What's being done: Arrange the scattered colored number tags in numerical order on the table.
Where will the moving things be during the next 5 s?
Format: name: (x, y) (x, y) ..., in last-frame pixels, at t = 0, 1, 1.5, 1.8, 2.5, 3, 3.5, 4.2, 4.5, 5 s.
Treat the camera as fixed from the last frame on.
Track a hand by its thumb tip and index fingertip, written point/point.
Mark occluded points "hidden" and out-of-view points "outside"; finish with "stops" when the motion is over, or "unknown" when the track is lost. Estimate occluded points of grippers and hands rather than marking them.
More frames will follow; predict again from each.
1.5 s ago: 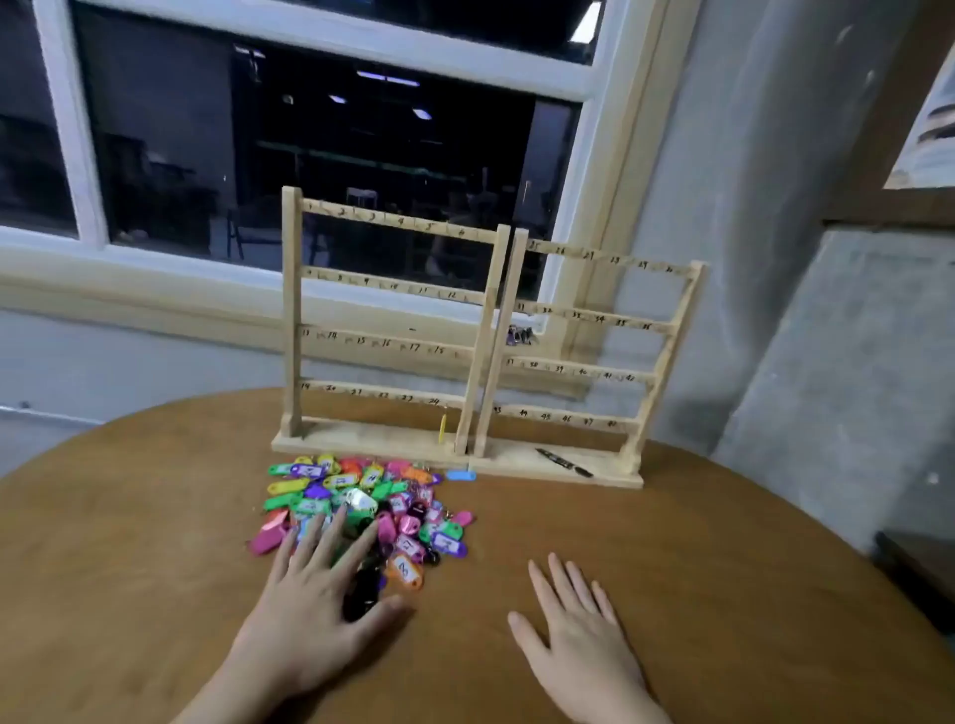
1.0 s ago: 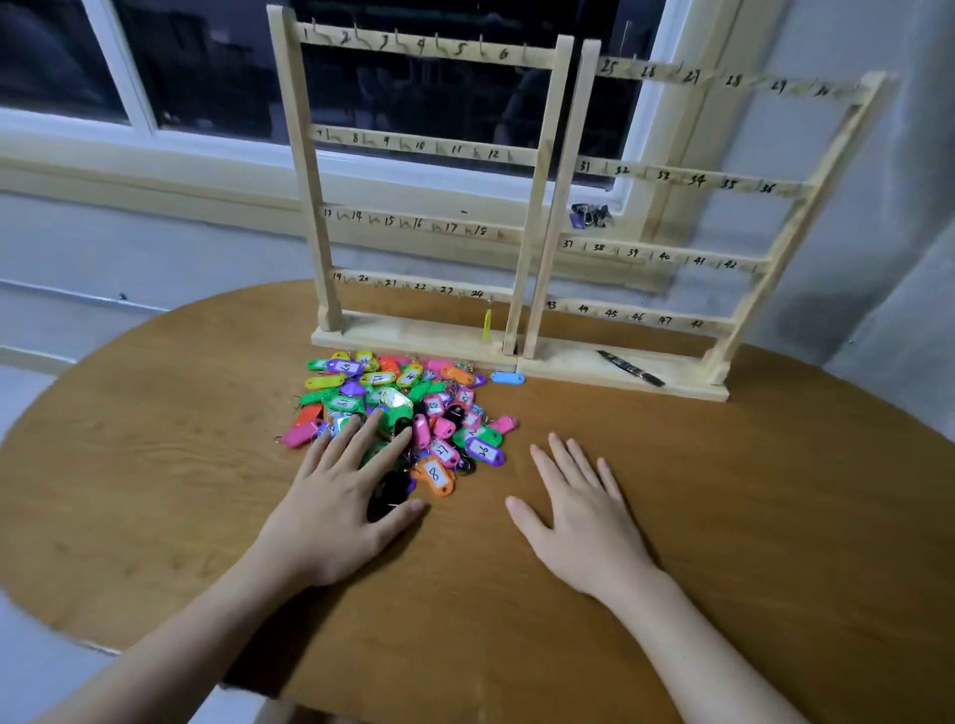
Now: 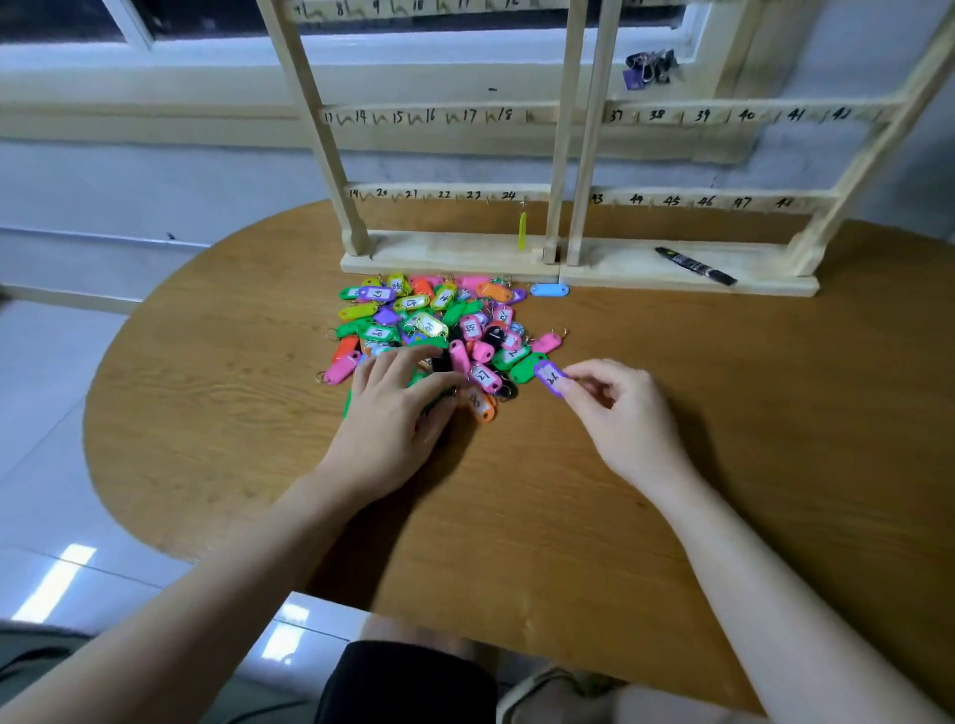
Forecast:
purple key tag numbered 26: (551, 378) (663, 428) (712, 445) (750, 430) (788, 433) stops
pink key tag numbered 27: (485, 378) (545, 369) (587, 363) (628, 404) (778, 409) (898, 471) (887, 455) (872, 449) stops
green key tag numbered 2: (525, 369) (525, 369) (525, 369) (525, 369) (525, 369) (525, 369) (525, 369) (525, 369) (539, 361) (546, 357)
left hand: (452, 396)/(461, 376) (438, 363)/(445, 355) (587, 367)/(573, 397) (628, 409)/(611, 440) (762, 411)/(781, 405) (888, 459)/(895, 455) (750, 397)/(771, 380) (784, 436)/(770, 394) (540, 371)/(529, 346) (472, 348)/(462, 334)
right hand: (558, 382)/(554, 385) (674, 434)/(662, 454) (722, 452)/(706, 466) (758, 438)/(753, 439) (838, 439)/(831, 447) outside (942, 490)/(927, 467) (882, 458)/(886, 429) (656, 395)/(654, 390) (530, 357)/(537, 348)

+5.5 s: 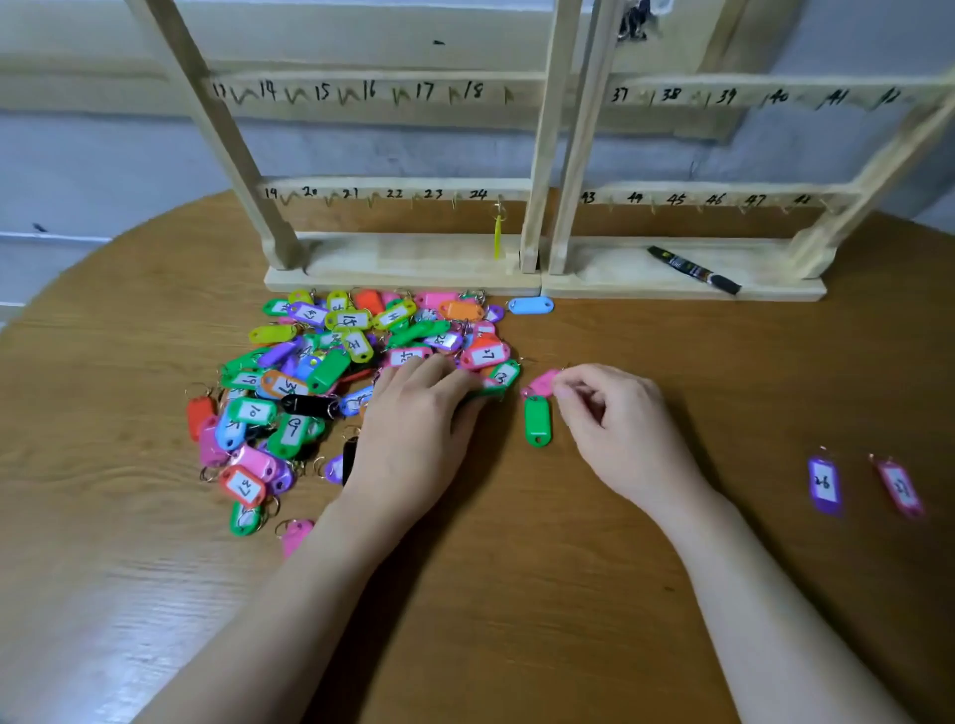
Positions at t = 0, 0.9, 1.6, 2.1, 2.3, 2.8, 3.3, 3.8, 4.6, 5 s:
green key tag numbered 2: (537, 421) (573, 382) (626, 361) (658, 370) (685, 382) (634, 341) (611, 328) (610, 326) stops
green key tag numbered 2: (501, 376) (505, 388) (522, 366) (580, 356) (600, 351) (605, 330) stops
pink key tag numbered 3: (545, 384) (546, 386) (546, 386) (546, 386) (546, 386) (546, 386) (545, 373) (524, 364) (482, 346) (529, 376)
light blue key tag numbered 30: (530, 306) (530, 306) (530, 306) (530, 306) (530, 306) (530, 306) (530, 306) (523, 304) (569, 351) (580, 350)
left hand: (476, 396)/(477, 387) (520, 426)/(463, 412) (525, 364)/(543, 367) (593, 355)/(607, 346) (606, 338)/(605, 335) (608, 312)/(611, 302) (552, 385)/(538, 363) (451, 352)/(428, 375) (475, 345)/(480, 383) (513, 376)/(525, 389)
right hand: (555, 386)/(549, 390) (580, 371)/(559, 372) (636, 354)/(628, 358) (689, 357)/(673, 350) (715, 366)/(700, 367) (657, 325)/(648, 334) (628, 306)/(624, 318) (532, 323)/(527, 301) (585, 356)/(565, 360) (595, 355)/(590, 340)

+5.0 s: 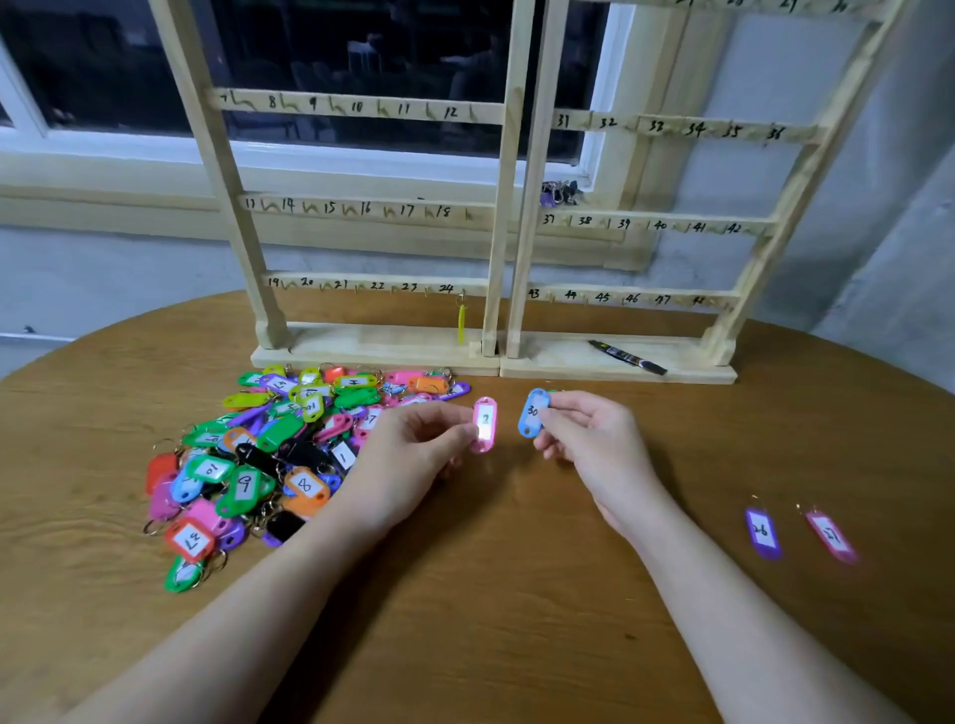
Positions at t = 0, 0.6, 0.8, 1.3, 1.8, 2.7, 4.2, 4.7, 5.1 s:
pink key tag numbered 3: (485, 424) (546, 400) (597, 399) (608, 409) stops
light blue key tag numbered 30: (533, 413) (629, 384) (651, 374) (686, 387) (703, 556) (459, 590) (449, 603) stops
pink key tag numbered 37: (239, 599) (239, 599) (239, 599) (239, 599) (239, 599) hidden (369, 579) (400, 580) (412, 552)
black key tag numbered 31: (285, 525) (285, 525) (285, 525) (285, 525) (285, 525) (285, 525) (285, 525) (279, 517) (301, 499)
left hand: (471, 428)/(482, 438) (538, 383)/(536, 404) (590, 381)/(587, 398) (602, 379)/(589, 396) (571, 500)/(565, 518) (312, 593)/(291, 561) (352, 562)/(354, 584) (278, 528)/(269, 517) (275, 510)/(267, 516)
right hand: (544, 413)/(538, 398) (639, 377)/(636, 373) (661, 368)/(652, 363) (692, 382)/(688, 380) (708, 527)/(696, 543) (469, 559)/(482, 578) (382, 600)/(372, 562) (397, 549)/(399, 571) (416, 508)/(411, 527)

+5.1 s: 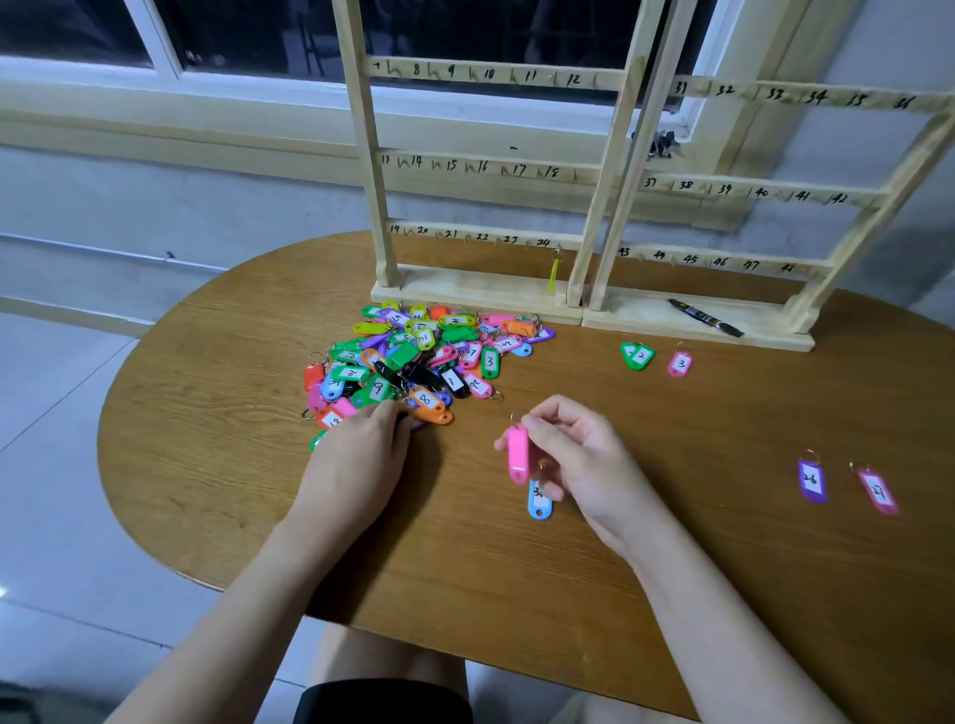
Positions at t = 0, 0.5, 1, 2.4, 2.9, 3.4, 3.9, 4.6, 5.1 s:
pink key tag numbered 37: (518, 454) (561, 453) (616, 415) (631, 424) (781, 491) (916, 561) stops
black key tag numbered 31: (421, 410) (445, 394) (539, 390) (544, 409) (609, 484) (616, 501) stops
purple key tag numbered 31: (458, 466) (458, 466) (458, 466) (458, 466) (458, 466) (458, 466) (458, 466) (415, 507) (443, 445)
pink key tag numbered 26: (477, 385) (477, 385) (477, 385) (477, 385) (477, 385) (477, 385) (477, 385) (477, 385) (521, 378)
left hand: (411, 413)/(401, 418) (434, 382)/(440, 401) (537, 385)/(544, 397) (549, 414)/(559, 411) (620, 466)/(596, 476) (619, 464)/(585, 484) (436, 466)/(424, 453) (422, 491)/(412, 476) (458, 438)/(439, 450)
right hand: (525, 421)/(519, 435) (552, 438)/(556, 433) (627, 422)/(618, 394) (648, 418)/(632, 397) (790, 476)/(779, 473) (928, 542)/(909, 543) (883, 499)/(862, 507) (482, 390)/(492, 389) (527, 386)/(531, 391)

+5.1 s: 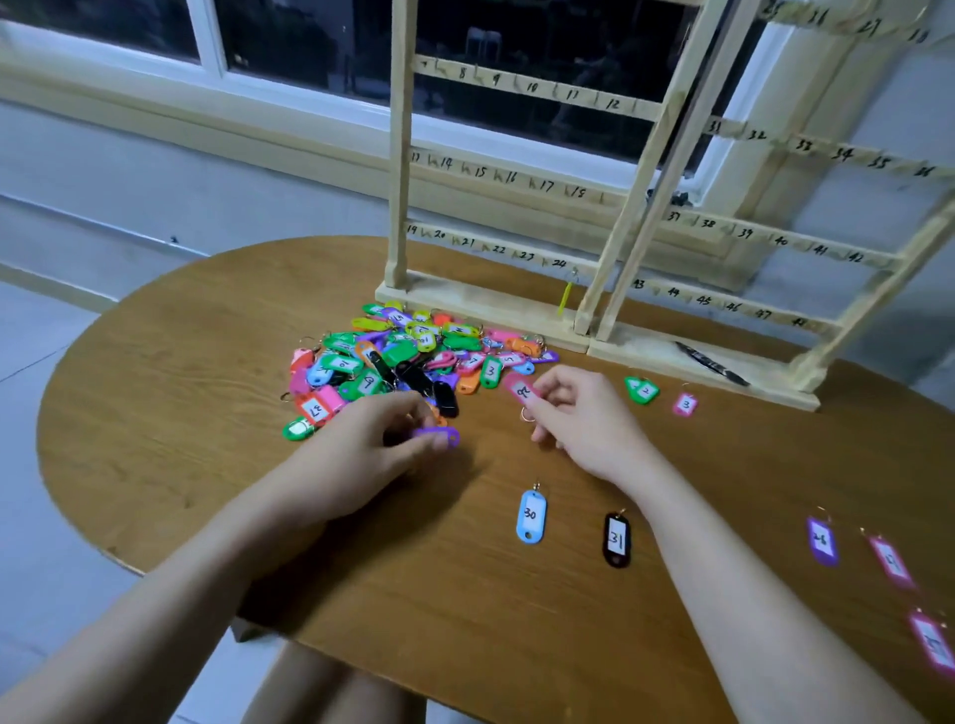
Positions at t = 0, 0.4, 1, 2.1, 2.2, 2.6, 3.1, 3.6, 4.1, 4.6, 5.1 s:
purple key tag numbered 31: (436, 437) (574, 387) (612, 389) (619, 456) (617, 454) (620, 447) (613, 523) (605, 544) stops
pink key tag numbered 26: (522, 391) (673, 411) (690, 427) (699, 449) (710, 449) (829, 502) (801, 527) stops
green key tag numbered 3: (491, 373) (491, 373) (491, 373) (491, 373) (491, 373) (491, 373) (491, 373) (491, 373) (489, 372) (530, 383) (590, 402)
black key tag numbered 1: (445, 397) (445, 397) (445, 397) (445, 397) (445, 397) (445, 397) (445, 397) (447, 386) (449, 376) (451, 365) (514, 368)
left hand: (450, 439)/(427, 450) (560, 378)/(561, 403) (591, 380)/(591, 412) (612, 450)/(634, 431) (614, 451)/(629, 430) (617, 445)/(609, 437) (630, 500)/(639, 507) (517, 427)/(517, 430) (463, 383)/(449, 380) (438, 367)/(445, 342) (503, 360)/(508, 367)
right hand: (528, 399)/(532, 405) (672, 428)/(683, 442) (702, 422)/(703, 448) (707, 437)/(689, 415) (715, 435)/(715, 417) (834, 480)/(829, 480) (820, 491)/(816, 495) (653, 431)/(651, 441) (480, 366)/(503, 384) (529, 375)/(533, 402) (587, 397)/(579, 398)

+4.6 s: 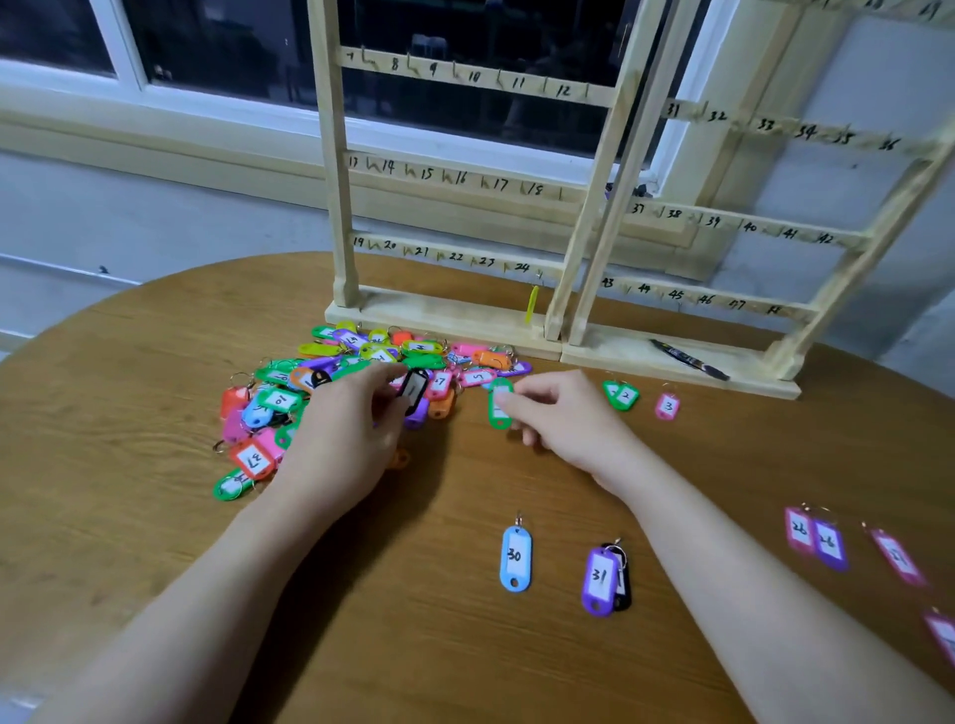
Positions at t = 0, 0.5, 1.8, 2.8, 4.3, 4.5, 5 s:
green key tag numbered 3: (501, 403) (570, 420) (681, 402) (650, 404) stops
black key tag numbered 1: (412, 391) (481, 389) (587, 372) (585, 380) hidden hidden hidden
pink key tag numbered 17: (477, 378) (477, 378) (477, 378) (477, 378) (443, 364) (446, 361) (451, 366)
pink key tag numbered 5: hidden hidden hidden hidden (491, 371) (507, 379) (510, 412)
left hand: (398, 394)/(404, 365) (469, 380)/(475, 388) (582, 352)/(575, 372) (447, 399)/(432, 385) (431, 358)/(432, 332) (431, 356)/(434, 340) (448, 371)/(453, 345)
right hand: (499, 393)/(507, 423) (565, 412)/(557, 414) (690, 389)/(681, 394) (595, 389)/(589, 401) (502, 369)/(500, 380) (521, 381)/(514, 390) (526, 403)/(526, 389)

